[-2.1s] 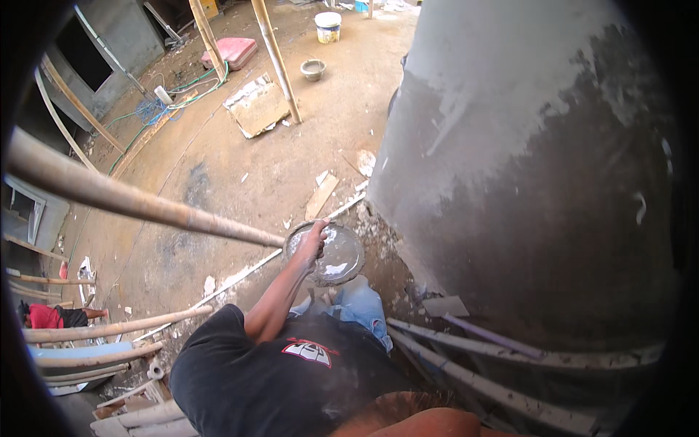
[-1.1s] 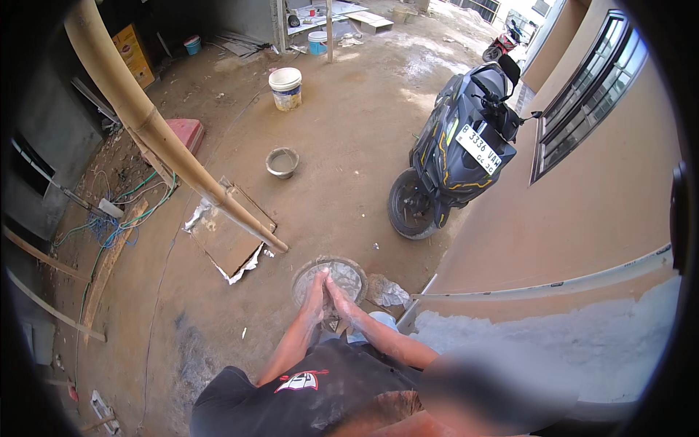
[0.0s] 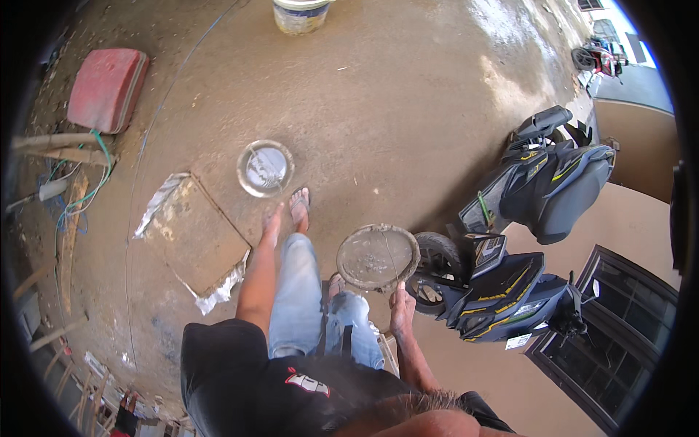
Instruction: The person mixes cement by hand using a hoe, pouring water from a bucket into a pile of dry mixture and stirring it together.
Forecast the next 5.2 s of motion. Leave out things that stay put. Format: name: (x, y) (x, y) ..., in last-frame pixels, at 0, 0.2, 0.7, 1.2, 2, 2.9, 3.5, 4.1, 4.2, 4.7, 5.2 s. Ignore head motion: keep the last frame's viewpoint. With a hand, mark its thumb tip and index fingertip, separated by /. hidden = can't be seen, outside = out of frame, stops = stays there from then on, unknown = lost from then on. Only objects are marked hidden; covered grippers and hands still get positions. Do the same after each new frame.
grey cement bucket with wire handle: (378, 258) (379, 219) (408, 166) (497, 98) (535, 65) (542, 15) (542, 0) outside outside outside (568, 1)
cement-stained water bucket with wire handle: (265, 168) (265, 168) (276, 167) (263, 134) outside outside outside outside outside outside outside
left hand: (286, 205)/(272, 208) (271, 176)/(269, 184) (253, 167)/(252, 177) (251, 110)/(257, 123) outside outside outside outside outside outside outside
right hand: (404, 283)/(400, 306) (412, 245)/(403, 267) (446, 180)/(437, 200) (517, 98)/(513, 110) (558, 78)/(546, 77) (553, 22)/(546, 20) (553, 9)/(548, 8) (563, 6)/(560, 5) (564, 6)/(561, 5) (569, 4)/(567, 4) (575, 6)/(573, 6)

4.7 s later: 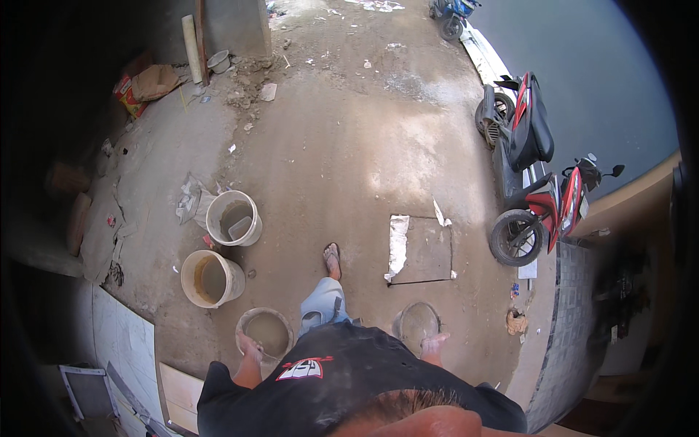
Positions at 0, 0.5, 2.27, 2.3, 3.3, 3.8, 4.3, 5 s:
grey cement bucket with wire handle: (418, 326) (422, 199) (376, 18) (375, 17) outside outside outside outside
cement-stained water bucket with wire handle: (264, 334) (273, 188) (309, 26) (309, 25) outside outside outside outside
left hand: (237, 327)/(247, 338) (252, 188)/(262, 198) (298, 23)/(303, 27) (298, 21)/(303, 26) outside outside outside outside
right hand: (441, 308)/(433, 309) (447, 194)/(442, 199) (378, 17)/(380, 18) (378, 15)/(380, 17) outside outside outside outside

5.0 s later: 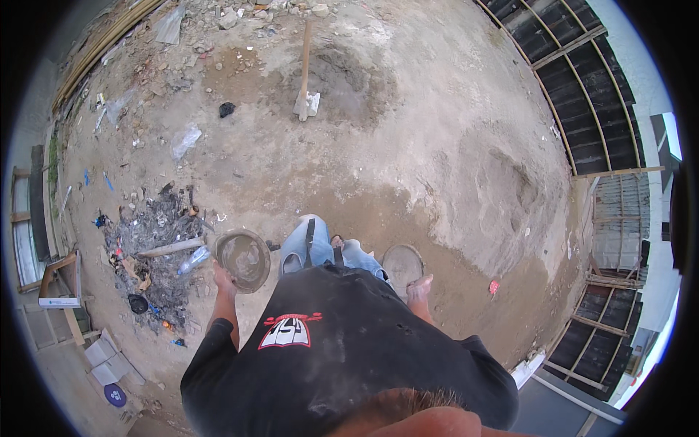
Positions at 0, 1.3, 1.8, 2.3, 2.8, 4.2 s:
grey cement bucket with wire handle: (402, 268) (354, 72) (365, 73) (362, 80) (359, 75) (357, 71)
cement-stained water bucket with wire handle: (241, 261) (313, 81) (334, 81) (329, 96) (332, 105) (331, 105)
left hand: (214, 259)/(225, 268) (297, 102)/(309, 104) (329, 99)/(339, 100) (327, 110)/(334, 111) (328, 120)/(334, 120) (362, 92)/(370, 100)
right hand: (431, 273)/(423, 273) (358, 65)/(365, 74) (373, 69)/(379, 78) (353, 74)/(358, 76) (358, 83)/(359, 83) (361, 74)/(355, 74)

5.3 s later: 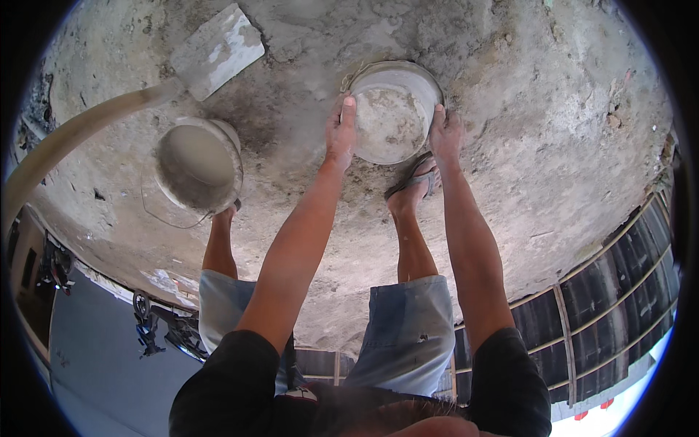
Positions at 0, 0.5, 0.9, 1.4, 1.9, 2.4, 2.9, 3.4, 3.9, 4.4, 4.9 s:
grey cement bucket with wire handle: (393, 113) (327, 110) (322, 100) (305, 129) (331, 71) outside (349, 3) (522, 151) (447, 92) hidden outside
left hand: (349, 98)/(351, 94) (269, 128)/(297, 110) (268, 110)/(287, 99) (251, 146)/(273, 131) (190, 76)/(203, 53) outside (243, 2)/(305, 7) (353, 93)/(369, 111) (423, 96)/(415, 113) (199, 323)/(191, 308) (184, 318)/(175, 305)
right hand: (438, 107)/(441, 114) (342, 79)/(361, 80) (354, 68)/(370, 76) (341, 90)/(365, 93) (461, 48)/(460, 74) outside/(398, 11) (438, 21)/(406, 50) (484, 199)/(465, 199) (437, 175)/(459, 156) unknown

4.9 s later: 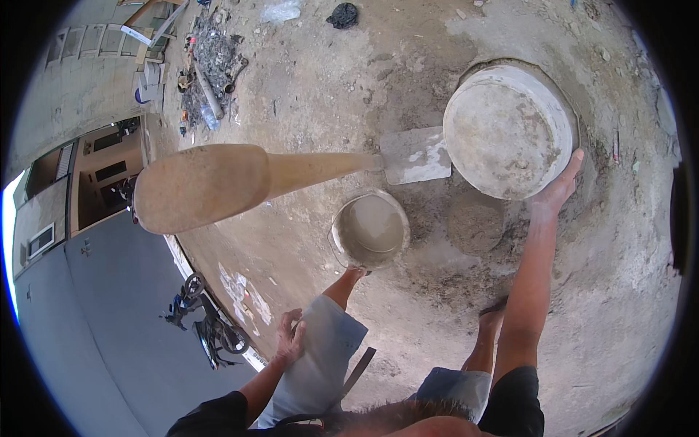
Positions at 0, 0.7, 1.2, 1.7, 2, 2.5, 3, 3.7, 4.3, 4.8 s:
grey cement bucket with wire handle: (511, 129) (494, 151) (577, 235) (586, 294) stops
cement-stained water bucket with wire handle: (370, 228) (370, 228) (370, 228) (370, 228) (370, 228) (380, 250) (460, 298) (480, 290) (329, 250) (319, 201)
hoe with wooden handle: (300, 170) (300, 170) (300, 170) (300, 170) (300, 170) (300, 170) (300, 170) (300, 170) (300, 170) (442, 199)
left hand: (306, 323)/(301, 310) (310, 320)/(304, 308) (316, 321)/(308, 307) (326, 282)/(315, 275) (350, 244)/(348, 247) (362, 270)/(356, 285) (456, 333)/(438, 338) (492, 338)/(471, 335) (345, 271)/(348, 276) (312, 213)/(314, 218)
right hand: (581, 154)/(560, 144) (561, 154)/(533, 143) (605, 261)/(594, 268) (551, 317)/(562, 310) (539, 325)/(551, 318) (450, 309)/(459, 305) (475, 331)/(482, 326) (489, 329)/(507, 323) (260, 269)/(253, 231) (478, 280)/(493, 256)

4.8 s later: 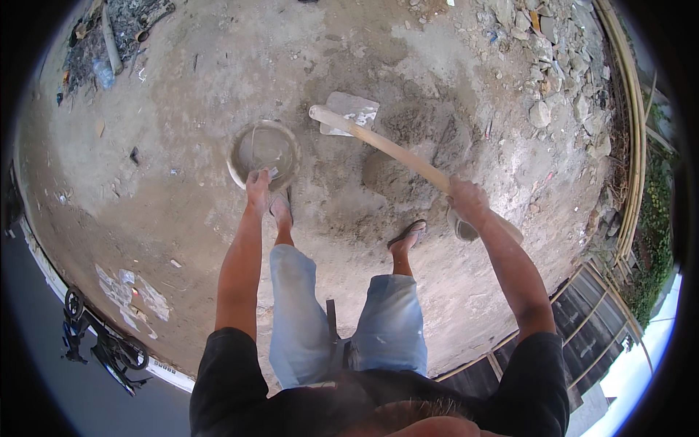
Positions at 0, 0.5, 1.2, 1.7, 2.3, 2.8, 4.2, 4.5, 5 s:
hoe with wooden handle: (399, 153) (379, 107) (411, 102) (418, 122) (395, 176) (423, 162) (440, 170) (458, 144) (466, 140)
left hand: (267, 167)/(268, 172) (228, 181)/(230, 179) unknown
right hand: (451, 194)/(455, 182) (417, 185)/(435, 157) (393, 151)/(405, 143) (359, 149)/(356, 155) (390, 129)/(388, 121) (417, 135)/(416, 130) (446, 165)/(438, 163) (461, 134)/(456, 132) (478, 130)/(471, 127)

